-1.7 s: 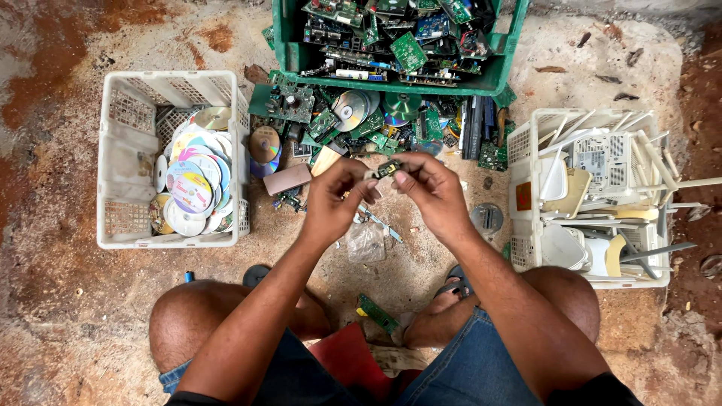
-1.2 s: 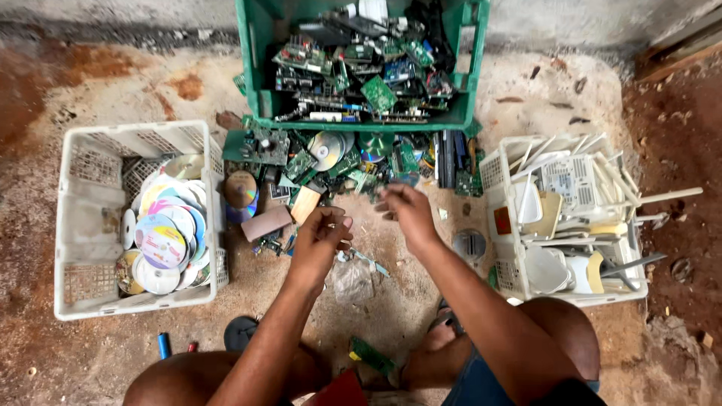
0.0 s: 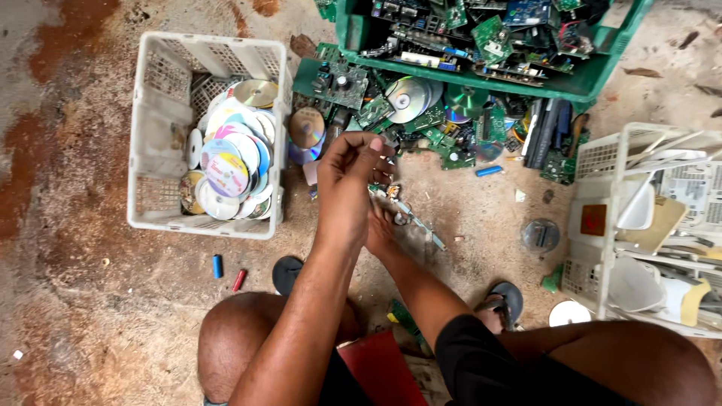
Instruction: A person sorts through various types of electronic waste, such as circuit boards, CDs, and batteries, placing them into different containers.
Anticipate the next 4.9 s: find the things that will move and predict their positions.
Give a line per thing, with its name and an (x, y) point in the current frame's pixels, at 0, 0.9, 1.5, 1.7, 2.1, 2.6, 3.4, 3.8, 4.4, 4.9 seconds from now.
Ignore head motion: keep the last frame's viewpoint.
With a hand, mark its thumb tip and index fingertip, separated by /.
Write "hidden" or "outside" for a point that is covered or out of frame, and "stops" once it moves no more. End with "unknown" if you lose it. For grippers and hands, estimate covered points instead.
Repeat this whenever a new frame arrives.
small square green circuit board: hidden (481, 212) (483, 215) (482, 214) (493, 226) (493, 220) (488, 129) (510, 42) hidden hidden
left hand: (376, 139)/(380, 142) (458, 207)/(465, 199) (470, 220)/(467, 221) (467, 218)/(465, 219) (479, 224)/(490, 230) (477, 229)/(474, 230) (422, 173)/(426, 173) (393, 154)/(401, 156) (323, 137)/(329, 134) (324, 137)/(329, 133)
right hand: (360, 225)/(358, 210) (488, 219)/(494, 197) (495, 220)/(499, 198) (494, 219)/(497, 199) (507, 229)/(508, 244) (510, 225)/(515, 205) (476, 129)/(482, 122) (487, 52)/(503, 42) (348, 219)/(344, 201) (384, 198)/(375, 180)

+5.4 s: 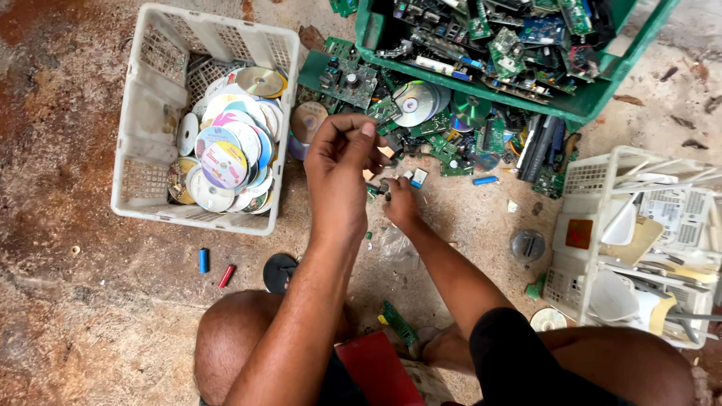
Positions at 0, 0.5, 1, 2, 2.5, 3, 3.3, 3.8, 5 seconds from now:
small narrow circuit board with white connector: (378, 188) (465, 207) (484, 213) (489, 216) (508, 228) (495, 186) (492, 152) (502, 65) hidden
left hand: (369, 125)/(372, 124) (464, 207)/(464, 185) (480, 223)/(479, 205) (479, 221)/(481, 209) (497, 227)/(499, 237) (475, 209)/(488, 185) (456, 237)/(467, 215) (445, 228)/(451, 209) (480, 224)/(494, 205)
right hand: (387, 203)/(387, 182) (476, 213)/(476, 181) (505, 220)/(500, 203) (501, 220)/(506, 211) (524, 229)/(524, 236) (503, 204)/(511, 191) (490, 147)/(495, 142) (493, 75)/(508, 66) (500, 217)/(475, 211)

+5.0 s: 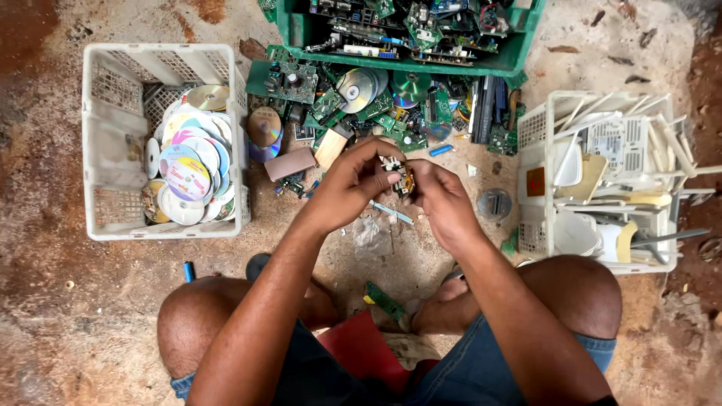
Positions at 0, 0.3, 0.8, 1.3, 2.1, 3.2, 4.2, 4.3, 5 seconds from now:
small metal component with orange ribbon: (398, 174) (402, 169) (402, 161) (401, 159) (414, 159) (409, 141) hidden hidden hidden
peach-gold power bank: (331, 148) (331, 148) (331, 148) (331, 148) (331, 148) (331, 148) (331, 148) (331, 148) (397, 151)
left hand: (393, 171)/(401, 151) (397, 171)/(400, 153) (401, 164)/(401, 143) (396, 161)/(400, 140) (402, 165)/(400, 160) (377, 153)/(372, 142) (281, 119)/(286, 122) (283, 120)/(289, 123) (371, 143)/(357, 127)
right hand: (417, 163)/(398, 164) (424, 171)/(404, 159) (418, 171)/(403, 156) (415, 172)/(407, 147) (422, 166)/(426, 143) (409, 140)/(414, 128) (332, 178)/(336, 165) (321, 169)/(327, 158) (403, 167)/(419, 141)

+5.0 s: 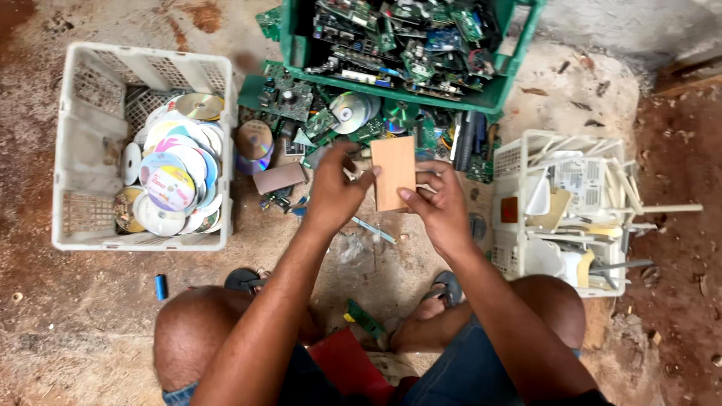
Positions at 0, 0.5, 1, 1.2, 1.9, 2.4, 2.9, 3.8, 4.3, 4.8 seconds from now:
peach-gold power bank: (394, 173) (415, 188) (421, 184) (428, 187) (454, 221) (418, 192) (447, 221) (424, 69) hidden hidden
left hand: (372, 164)/(359, 147) (396, 191)/(404, 178) (402, 190)/(410, 172) (408, 195)/(417, 181) (423, 219)/(446, 228) (407, 209)/(406, 189) (427, 216)/(430, 202) (374, 170)/(370, 162) (333, 142)/(335, 139) (332, 129)/(337, 130)
right hand: (400, 187)/(415, 164) (423, 213)/(442, 183) (428, 209)/(446, 179) (429, 204)/(442, 184) (460, 202)/(456, 223) (445, 218)/(468, 188) (453, 226)/(477, 207) (424, 86)/(425, 89) (375, 132)/(382, 127) (404, 174)/(416, 161)

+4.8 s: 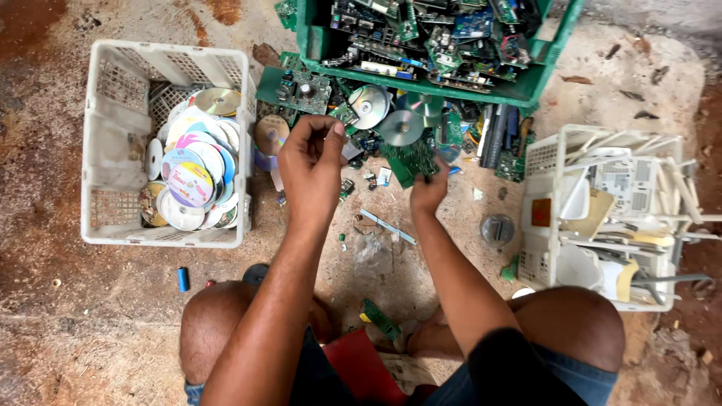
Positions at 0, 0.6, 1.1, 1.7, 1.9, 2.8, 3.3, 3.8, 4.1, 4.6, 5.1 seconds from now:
large green circuit board: (410, 159) (448, 171) (429, 159) (438, 160) (439, 159) (417, 187) (421, 177) (425, 179) (475, 171) (472, 159) (445, 144)
left hand: (337, 128)/(342, 129) (399, 190)/(351, 138) (396, 173)/(363, 126) (398, 169)/(383, 138) (401, 170)/(385, 138) (357, 162)/(388, 130) (348, 154)/(360, 138) (355, 159)/(384, 136) (411, 187)/(414, 132) (410, 194)/(427, 136) (390, 174)/(367, 147)
right hand: (422, 170)/(436, 156) (475, 208)/(496, 184) (444, 203)/(468, 184) (448, 202)/(475, 183) (448, 202)/(475, 183) (445, 226)/(448, 230) (424, 244)/(410, 244) (425, 238)/(412, 237) (462, 214)/(475, 195) (456, 204)/(475, 184) (443, 173)/(454, 162)

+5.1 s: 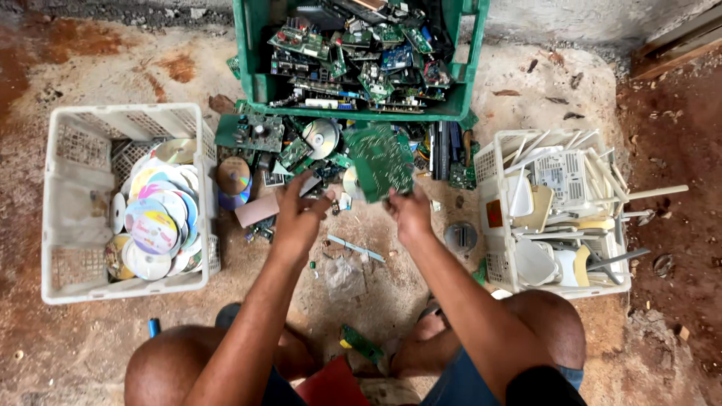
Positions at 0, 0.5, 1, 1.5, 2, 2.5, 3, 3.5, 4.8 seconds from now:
large green circuit board: (380, 161) (379, 16) (373, 53) (373, 53) (373, 53) hidden hidden hidden hidden
CD with red and blue label: (354, 183) (354, 183) (359, 181) (349, 190) (368, 215) (365, 215) (372, 201) (375, 201) (368, 197)
left hand: (331, 194)/(309, 173) (326, 194)/(312, 174) (324, 190)/(308, 176) (321, 183)/(306, 170) (344, 202)/(347, 202) (335, 202)/(343, 200) (336, 197)/(341, 183) (338, 196)/(348, 173) (315, 177)/(342, 190)
right hand: (390, 189)/(399, 179) (385, 57)/(408, 53) (368, 185)/(379, 172) (359, 193)/(370, 185) (386, 219)/(387, 206) (383, 219)/(382, 206) (386, 211)/(387, 196) (392, 214)/(378, 214) (399, 199)/(391, 209)

